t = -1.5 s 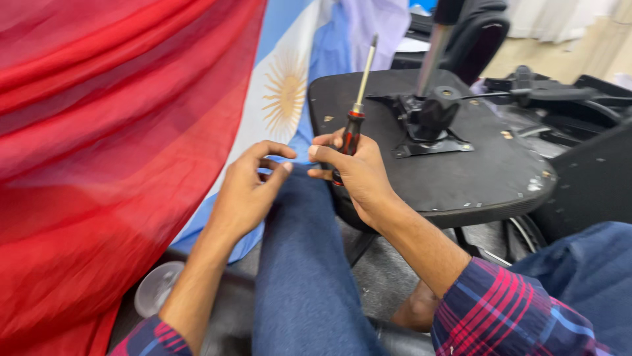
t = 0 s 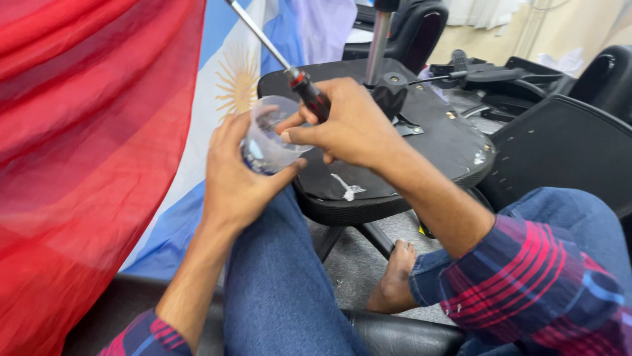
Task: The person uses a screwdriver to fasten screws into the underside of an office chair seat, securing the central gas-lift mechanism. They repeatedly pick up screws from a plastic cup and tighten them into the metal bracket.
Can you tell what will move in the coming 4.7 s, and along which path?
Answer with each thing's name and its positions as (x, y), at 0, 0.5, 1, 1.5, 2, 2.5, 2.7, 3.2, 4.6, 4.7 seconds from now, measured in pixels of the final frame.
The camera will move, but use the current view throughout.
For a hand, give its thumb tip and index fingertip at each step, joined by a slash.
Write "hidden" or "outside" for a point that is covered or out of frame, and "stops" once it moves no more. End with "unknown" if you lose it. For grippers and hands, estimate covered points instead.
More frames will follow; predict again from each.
red and black screwdriver: (295, 76) (340, 124) (329, 150) (339, 159) (340, 156) (336, 133) (357, 98) (396, 109) (360, 111) (360, 111)
clear plastic cup of screws: (272, 136) (353, 132) (350, 134) (355, 142) (355, 140) (341, 126) (331, 121) (304, 81) stops
small metal screw: hidden hidden hidden hidden hidden hidden hidden (375, 125) (347, 131) (347, 131)
left hand: (300, 165)/(270, 110) (355, 155)/(353, 107) (346, 158)/(351, 114) (353, 161)/(360, 120) (355, 161)/(358, 119) (351, 157)/(342, 110) (349, 146)/(327, 101) (322, 92)/(293, 63) (354, 138)/(343, 129) (350, 137)/(342, 128)
right hand: (291, 133)/(319, 128) (346, 154)/(344, 153) (344, 168)/(356, 161) (358, 179)/(350, 163) (357, 181)/(347, 165) (345, 156)/(343, 141) (354, 128)/(350, 118) (381, 126)/(383, 123) (353, 126)/(354, 131) (352, 125)/(353, 130)

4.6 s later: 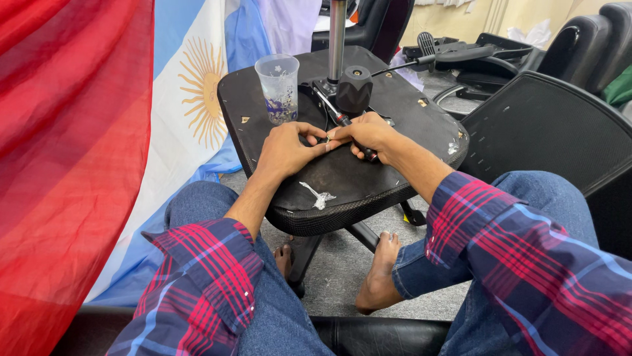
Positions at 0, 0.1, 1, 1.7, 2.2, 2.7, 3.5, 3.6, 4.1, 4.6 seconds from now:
red and black screwdriver: (340, 118) (340, 117) (339, 120) (369, 107) (367, 116) (360, 110) (338, 100) (337, 101) (332, 101) (331, 103)
left hand: (334, 148)/(323, 138) (329, 148)/(322, 136) (326, 146)/(319, 138) (328, 147)/(326, 138) (327, 147)/(325, 137) (327, 148)/(326, 137) (325, 145)/(326, 134) (323, 145)/(326, 134) (329, 146)/(325, 136) (327, 152)/(317, 124)
right hand: (333, 134)/(335, 139) (332, 133)/(334, 138) (328, 138)/(333, 142) (392, 112)/(383, 97) (390, 117)/(377, 101) (389, 107)/(362, 100) (354, 87)/(339, 73) (350, 87)/(340, 74) (326, 82)/(335, 65) (337, 82)/(330, 70)

